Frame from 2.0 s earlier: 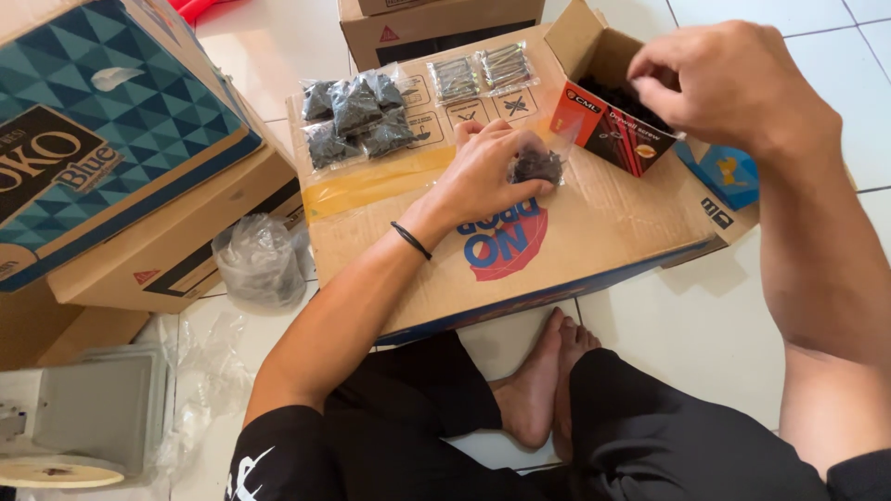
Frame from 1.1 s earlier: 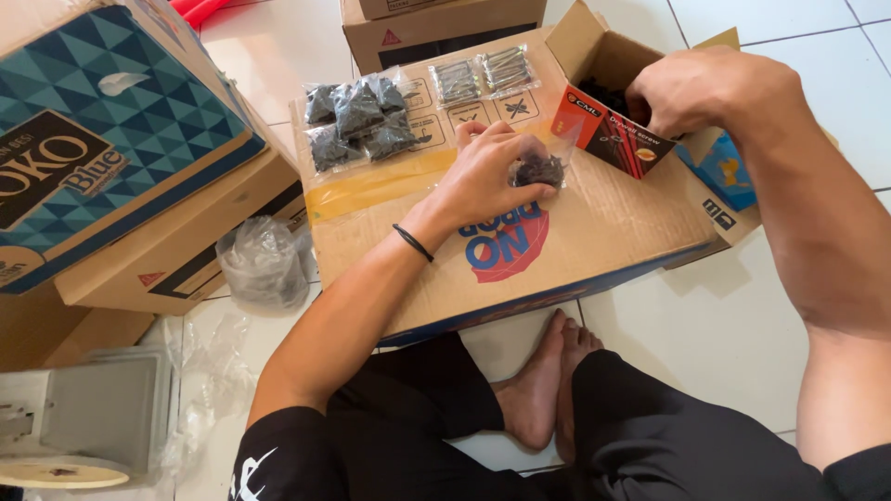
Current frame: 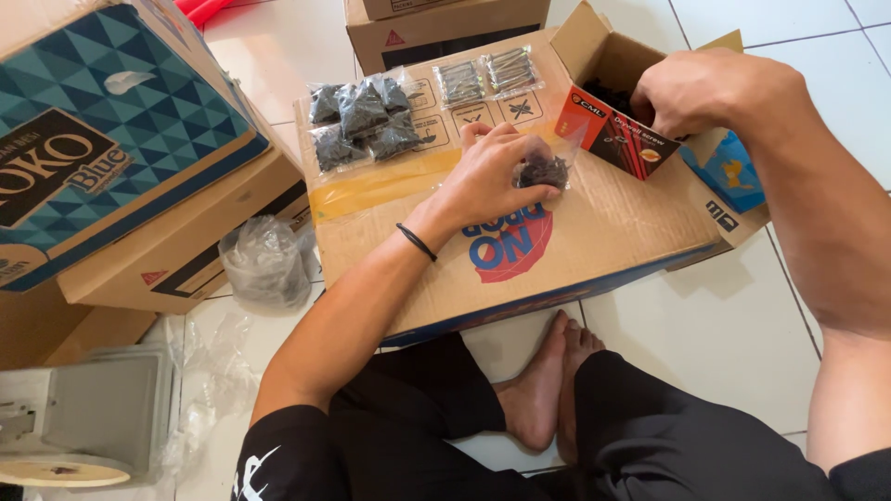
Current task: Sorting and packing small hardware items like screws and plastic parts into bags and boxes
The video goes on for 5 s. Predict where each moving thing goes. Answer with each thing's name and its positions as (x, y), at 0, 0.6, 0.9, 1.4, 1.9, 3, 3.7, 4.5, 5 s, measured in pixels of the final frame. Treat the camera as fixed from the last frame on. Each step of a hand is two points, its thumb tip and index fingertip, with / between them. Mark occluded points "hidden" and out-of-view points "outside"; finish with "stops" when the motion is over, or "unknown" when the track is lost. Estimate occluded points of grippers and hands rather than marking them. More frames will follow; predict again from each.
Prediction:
pinch of black screws: hidden hidden hidden (623, 82) (557, 133) hidden hidden hidden hidden
left hand: (556, 193)/(546, 166) (556, 194)/(541, 170) (555, 194)/(544, 166) (554, 191)/(542, 165) (555, 197)/(546, 167) (555, 190)/(550, 165) (532, 196)/(535, 161) (544, 196)/(543, 163) (549, 167)/(557, 145)
right hand: (664, 131)/(665, 137) (672, 128)/(672, 137) (669, 131)/(660, 142) (631, 89)/(634, 75) (573, 130)/(565, 123) (559, 154)/(570, 91) (550, 197)/(562, 160) (549, 193)/(561, 145) (582, 171)/(576, 160)

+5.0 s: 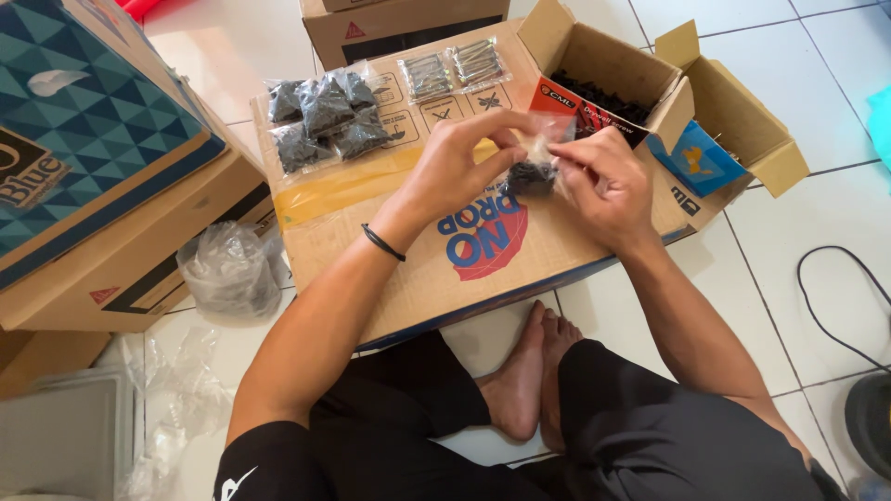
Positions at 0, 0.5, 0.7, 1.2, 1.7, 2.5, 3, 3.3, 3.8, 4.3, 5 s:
clear bag of black screws: (530, 170) (535, 183) (532, 174) (315, 80) (323, 171) (333, 168) stops
clear zip bag for long screws: hidden hidden hidden hidden hidden hidden hidden hidden hidden (184, 417) (503, 173)
left hand: (527, 156)/(534, 133) (524, 212)/(521, 170) (518, 197)/(508, 172) (311, 86)/(291, 127) (324, 177)/(309, 164) (266, 252)/(270, 263) (253, 444)/(247, 449) (288, 434)/(241, 440) (211, 391)/(165, 403) (196, 440)/(182, 421) (507, 156)/(509, 125)
right hand: (559, 158)/(553, 147) (523, 206)/(536, 175) (527, 202)/(547, 176) (534, 188)/(539, 170) (536, 183)/(536, 176) (538, 181)/(540, 181) (521, 190)/(534, 184) (520, 184)/(531, 180) (521, 183)/(530, 179) (522, 179)/(528, 176) (558, 207)/(546, 139)

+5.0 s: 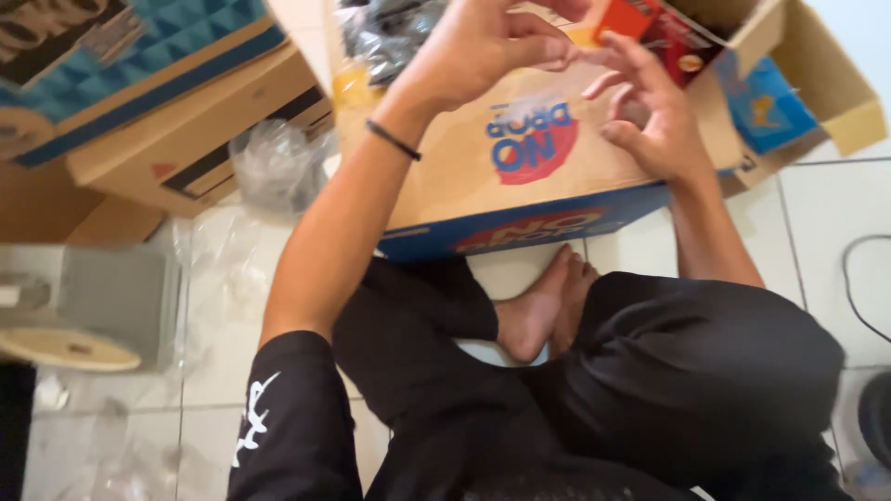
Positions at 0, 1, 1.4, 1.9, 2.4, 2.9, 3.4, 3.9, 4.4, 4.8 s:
clear zip bag for long screws: (557, 70) (593, 28) (590, 31) (577, 59) (583, 28) (576, 40) (578, 36) (581, 54) stops
left hand: (565, 51)/(574, 17) (587, 43)/(582, 47) (590, 44)/(583, 47) (589, 32)/(618, 34) (594, 63)/(577, 58) (596, 72)/(589, 52) (597, 73)/(574, 46) (582, 105)/(591, 47) (565, 97)/(573, 51) (565, 94)/(569, 50)
right hand: (602, 121)/(605, 50) (627, 15)/(627, 10) (619, 36)/(630, 22) (625, 29)/(625, 26) (623, 14)/(617, 0) (607, 35)/(608, 21) (599, 52)/(594, 33) (580, 126)/(554, 88) (802, 47)/(771, 44) (750, 100)/(747, 91)

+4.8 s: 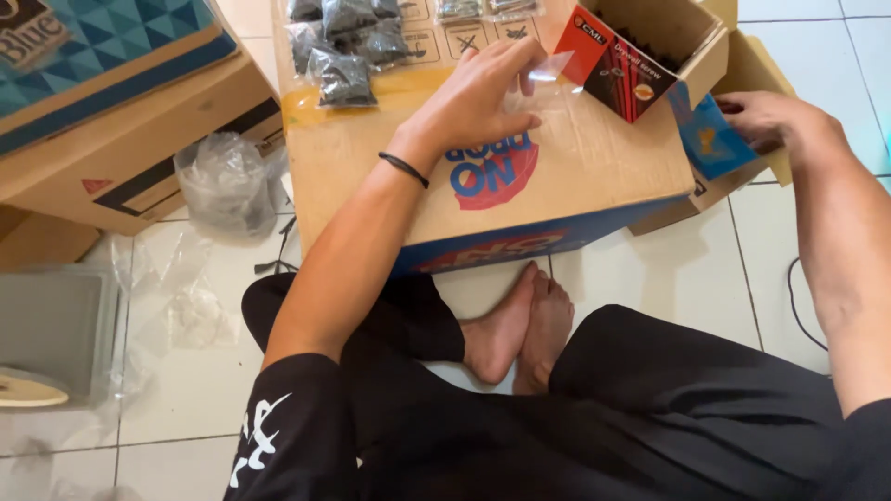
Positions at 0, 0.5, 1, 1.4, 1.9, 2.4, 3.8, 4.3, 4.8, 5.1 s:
clear zip bag for long screws: (546, 81) (547, 78) (553, 69) (550, 63) (542, 26) (528, 15) (542, 30) (546, 19) (555, 23) (558, 23)
long silver screw: hidden hidden hidden hidden (627, 16) (545, 30) (540, 33) (522, 13) (523, 30) (535, 24)
left hand: (532, 118)/(534, 75) (534, 116)/(533, 74) (543, 117)/(535, 65) (545, 110)/(535, 61) (557, 49)/(526, 18) (530, 44)/(504, 14) (527, 66)/(535, 48) (526, 32)/(532, 20) (515, 17)/(533, 18) (511, 1)/(527, 9)
right hand: (710, 116)/(707, 106) (706, 130)/(697, 127) (702, 131)/(692, 136) (704, 98)/(705, 95) outside (532, 61)/(540, 19) (571, 29)/(550, 2) outside/(563, 4) (615, 3)/(573, 14) (626, 1)/(588, 27)

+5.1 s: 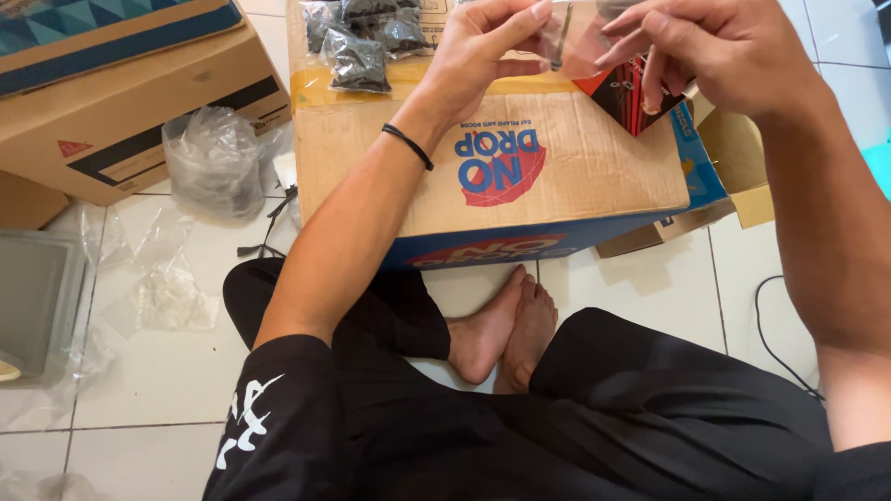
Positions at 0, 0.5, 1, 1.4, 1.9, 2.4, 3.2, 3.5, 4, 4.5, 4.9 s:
clear zip bag for long screws: (585, 38) (593, 28) (579, 16) (584, 56) (586, 59) (587, 61) (581, 15) (584, 13) (601, 31) (602, 53) (597, 42)
long silver screw: (562, 36) (573, 32) (523, 18) (520, 59) (526, 62) (526, 62) (518, 29) (517, 19) hidden hidden hidden
long silver screw: hidden hidden hidden hidden hidden hidden (719, 9) (642, 24) (607, 41) hidden hidden
left hand: (543, 11)/(556, 21) (544, 8)/(530, 44) (537, 12)/(531, 25) (535, 37)/(537, 53) (535, 38)/(543, 53) (535, 39)/(541, 53) (522, 6)/(540, 15) (525, 3)/(543, 13) (543, 20)/(561, 24) (570, 97)/(575, 67) (567, 59)/(579, 33)
right hand: (654, 24)/(612, 45) outside/(654, 36) outside/(680, 6) (704, 138)/(691, 155) (685, 159)/(695, 152) (686, 156)/(685, 148) (767, 0)/outside (675, 41)/(651, 14) (636, 63)/(616, 32) (597, 77)/(582, 64) (639, 47)/(606, 50)

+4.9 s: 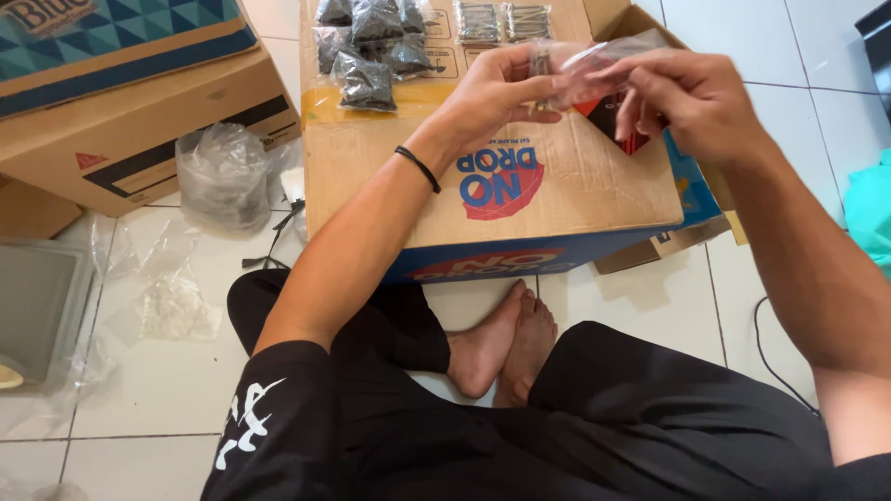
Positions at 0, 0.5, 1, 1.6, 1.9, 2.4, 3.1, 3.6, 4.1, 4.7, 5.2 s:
clear zip bag for long screws: (592, 70) (576, 71) (582, 101) (584, 102) (583, 102) (584, 90) (602, 75) (597, 69) (594, 63) (597, 66) (585, 100)
long silver screw: hidden hidden hidden hidden hidden (751, 101) (685, 62) (694, 30) (688, 35) (642, 66) hidden
left hand: (564, 85)/(575, 61) (545, 86)/(544, 87) (551, 114)/(549, 102) (551, 102)/(547, 104) (552, 91)/(549, 106) (539, 96)/(550, 89) (548, 88)/(567, 70) (544, 83)/(559, 66) (542, 77)/(559, 62) (545, 79)/(561, 61) (564, 113)/(581, 96)
right hand: (632, 74)/(601, 77) (729, 141)/(713, 147) (696, 194)/(678, 179) (696, 190)/(688, 187) (703, 173)/(699, 185) (757, 107)/(757, 100) (696, 46)/(698, 37) (724, 50)/(710, 17) (698, 68)/(692, 26) (664, 86)/(647, 60) (604, 118)/(593, 94)

